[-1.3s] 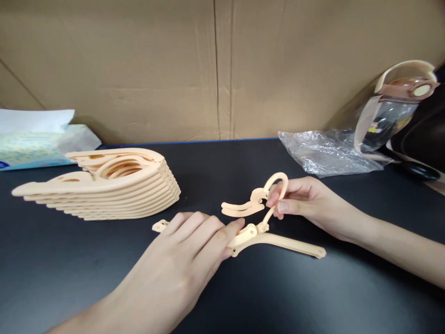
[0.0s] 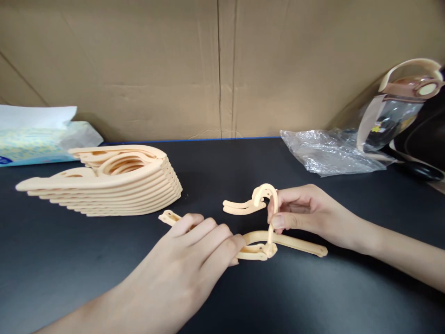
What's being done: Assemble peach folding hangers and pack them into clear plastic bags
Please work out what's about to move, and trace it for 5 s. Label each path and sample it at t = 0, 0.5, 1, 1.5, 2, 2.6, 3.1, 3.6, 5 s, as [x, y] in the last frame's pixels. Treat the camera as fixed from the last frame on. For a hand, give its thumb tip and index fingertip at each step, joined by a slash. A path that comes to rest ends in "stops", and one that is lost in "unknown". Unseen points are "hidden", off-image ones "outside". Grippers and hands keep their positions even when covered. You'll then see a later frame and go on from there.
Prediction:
peach hanger hook: [275, 201] [277, 200] [278, 195] [277, 191] [282, 185] [279, 195] [280, 195] [280, 196] [287, 192]
long peach hanger arm: [240, 253] [239, 249] [238, 246] [238, 245] [237, 244] [241, 252] [239, 249] [238, 245] [235, 240]
left hand: [224, 248]/[242, 249] [230, 247]/[237, 247] [220, 245]/[238, 240] [219, 240]/[237, 242] [226, 241]/[240, 237] [227, 250]/[244, 247] [229, 251]/[239, 250] [231, 249]/[240, 244] [220, 238]/[238, 235]
right hand: [265, 233]/[278, 230] [263, 226]/[280, 229] [261, 219]/[279, 227] [261, 219]/[279, 226] [266, 209]/[280, 218] [268, 219]/[281, 229] [263, 223]/[282, 229] [261, 224]/[283, 234] [263, 229]/[279, 231]

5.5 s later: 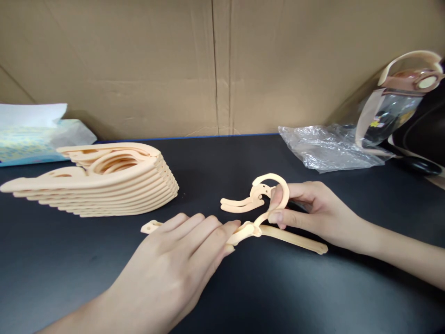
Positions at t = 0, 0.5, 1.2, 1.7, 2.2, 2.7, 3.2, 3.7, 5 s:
peach hanger hook: [285, 187] [269, 175] [247, 181] [234, 173] [230, 169] [226, 169] [221, 175] [224, 178] [239, 196]
long peach hanger arm: [232, 238] [221, 239] [200, 255] [218, 232] [215, 232] [211, 230] [188, 261] [178, 273] [182, 287]
long peach hanger arm: [283, 236] [283, 236] [280, 235] [280, 234] [279, 235] [279, 235] [279, 233] [287, 228] [273, 237]
left hand: [227, 241]/[239, 231] [218, 241]/[238, 225] [230, 242]/[241, 208] [231, 233]/[232, 201] [229, 238]/[225, 206] [225, 232]/[231, 200] [226, 218]/[231, 198] [227, 225]/[237, 213] [243, 241]/[250, 241]
right hand: [261, 221]/[266, 225] [274, 223]/[279, 244] [280, 222]/[274, 248] [271, 224]/[278, 251] [281, 224]/[267, 250] [271, 224]/[255, 228] [267, 229]/[267, 236] [281, 225]/[284, 233] [264, 248]/[270, 242]

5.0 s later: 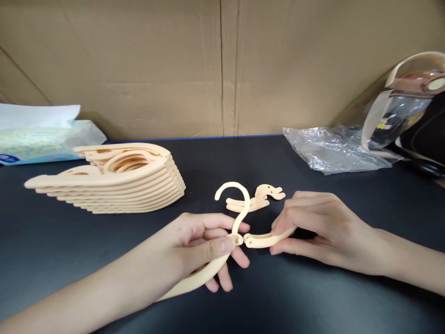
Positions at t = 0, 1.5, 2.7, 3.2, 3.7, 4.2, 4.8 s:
peach hanger hook: [246, 196] [242, 200] [250, 203] [246, 202] [251, 202] [251, 204] [259, 211]
long peach hanger arm: [193, 281] [190, 284] [198, 281] [201, 279] [207, 278] [218, 276] [222, 267]
long peach hanger arm: [280, 237] [264, 243] [263, 251] [263, 254] [266, 254] [267, 253] [276, 258]
left hand: [252, 238]/[257, 239] [249, 239]/[256, 233] [256, 249]/[252, 254] [251, 252]/[252, 267] [249, 252]/[248, 277] [243, 250]/[243, 281] [244, 264]/[230, 285]
right hand: [270, 247]/[276, 241] [279, 240]/[280, 254] [275, 251]/[280, 263] [268, 256]/[280, 265] [271, 263]/[285, 267] [272, 260]/[283, 260] [275, 268]/[284, 259]

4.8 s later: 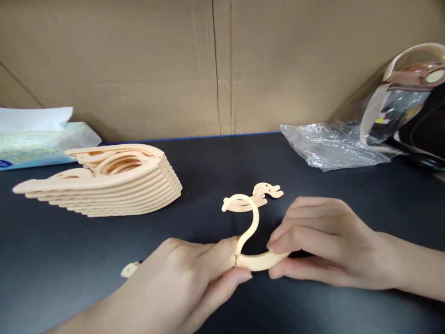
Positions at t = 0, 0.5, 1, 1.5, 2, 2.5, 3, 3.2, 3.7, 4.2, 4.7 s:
peach hanger hook: [255, 211] [255, 211] [251, 209] [259, 209] [255, 207] [264, 189] [270, 182] [272, 174] [273, 174] [274, 177] [271, 180]
long peach hanger arm: [219, 269] [223, 266] [217, 264] [221, 268] [227, 276] [256, 267] [274, 235] [276, 234] [278, 226] [276, 219] [274, 215]
long peach hanger arm: [273, 258] [275, 237] [269, 223] [266, 222] [265, 220] [276, 184] [276, 173] [278, 166] [281, 167] [280, 172] [279, 176]
small notched peach hanger tip: [255, 197] [255, 197] [255, 197] [255, 197] [255, 197] [255, 197] [255, 197] [255, 197] [253, 198] [248, 196] [221, 195]
small notched peach hanger tip: [259, 203] [259, 203] [259, 203] [259, 203] [259, 203] [259, 203] [259, 203] [259, 203] [256, 204] [251, 201] [226, 199]
left hand: [240, 265]/[227, 287] [242, 268]/[222, 291] [238, 259]/[214, 286] [240, 269]/[226, 283] [244, 278]/[236, 272] [240, 274]/[245, 257] [227, 237]/[241, 239] [231, 244]/[249, 238] [240, 270]/[253, 220] [237, 259]/[240, 211] [228, 238]/[223, 201]
right hand: [272, 269]/[281, 259] [272, 255]/[270, 246] [272, 251]/[254, 237] [271, 257]/[247, 235] [269, 281]/[258, 241] [284, 214]/[292, 214] [289, 191]/[276, 192] [289, 186]/[272, 180] [290, 183]/[278, 179] [292, 184]/[278, 173] [282, 189]/[273, 176]

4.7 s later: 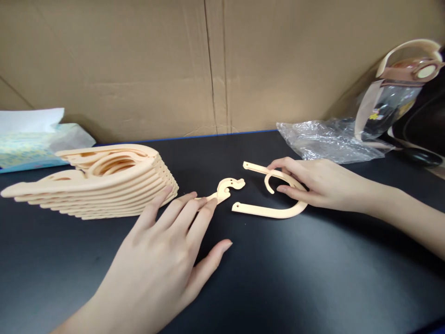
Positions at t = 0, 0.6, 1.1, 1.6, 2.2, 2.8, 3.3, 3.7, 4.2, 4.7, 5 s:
peach hanger hook: [267, 178] [265, 187] [265, 187] [263, 186] [268, 182] [267, 185] [265, 188] [268, 180] [264, 189] [262, 192] [259, 195]
long peach hanger arm: [271, 212] [272, 214] [270, 215] [272, 218] [274, 215] [274, 214] [278, 218] [276, 224] [269, 229] [261, 234] [259, 240]
long peach hanger arm: [275, 173] [273, 182] [271, 181] [269, 179] [273, 176] [272, 178] [270, 182] [274, 171] [270, 178] [268, 179] [266, 182]
small notched peach hanger tip: [217, 194] [221, 198] [217, 200] [221, 199] [225, 199] [230, 210] [235, 226] [225, 229] [219, 239] [220, 242] [224, 249]
small notched peach hanger tip: [222, 198] [223, 188] [219, 189] [218, 188] [217, 189] [213, 198] stops
left hand: [224, 237]/[219, 199] [225, 240]/[230, 206] [219, 233]/[225, 207] [220, 235]/[229, 206] [224, 236]/[231, 208] [226, 238]/[236, 219] [211, 237]/[232, 227] [216, 231]/[226, 219] [218, 237]/[215, 254] [217, 241]/[220, 258] [217, 248]/[218, 266]
right hand: [278, 186]/[269, 174] [277, 188]/[270, 177] [267, 221]/[265, 216] [273, 215]/[274, 225] [275, 212]/[276, 220] [274, 213]/[277, 219] [282, 219]/[283, 228] [280, 224]/[283, 234] [275, 223]/[279, 234] [269, 237]/[278, 240] [266, 241]/[275, 244]

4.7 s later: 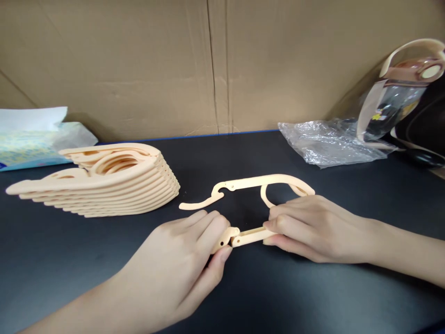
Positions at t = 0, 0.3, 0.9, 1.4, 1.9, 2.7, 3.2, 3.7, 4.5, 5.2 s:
peach hanger hook: [264, 191] [261, 194] [261, 196] [258, 197] [257, 198] [255, 203] [255, 205] [257, 178] [260, 173] [259, 174]
long peach hanger arm: [263, 234] [260, 239] [260, 240] [261, 242] [261, 241] [264, 241] [266, 243] [274, 248] [270, 246] [262, 246]
long peach hanger arm: [270, 179] [268, 181] [268, 182] [265, 185] [265, 187] [258, 192] [259, 192] [266, 171] [273, 170] [273, 170]
small notched peach hanger tip: [221, 241] [225, 248] [225, 249] hidden hidden hidden hidden [165, 228] [253, 228] [253, 231]
left hand: [218, 240]/[221, 257] [219, 247]/[219, 264] [233, 242]/[209, 271] [227, 249]/[208, 268] [231, 245]/[209, 264] [231, 249]/[209, 267] [233, 250]/[211, 268] [226, 262]/[225, 274] [232, 250]/[244, 250] [237, 263]/[241, 256]
right hand: [271, 236]/[279, 240] [267, 241]/[277, 244] [268, 239]/[277, 247] [268, 246]/[278, 250] [267, 243]/[282, 248] [276, 221]/[277, 221] [268, 215]/[260, 208] [268, 192]/[258, 186] [268, 185]/[261, 181] [269, 187]/[262, 183]

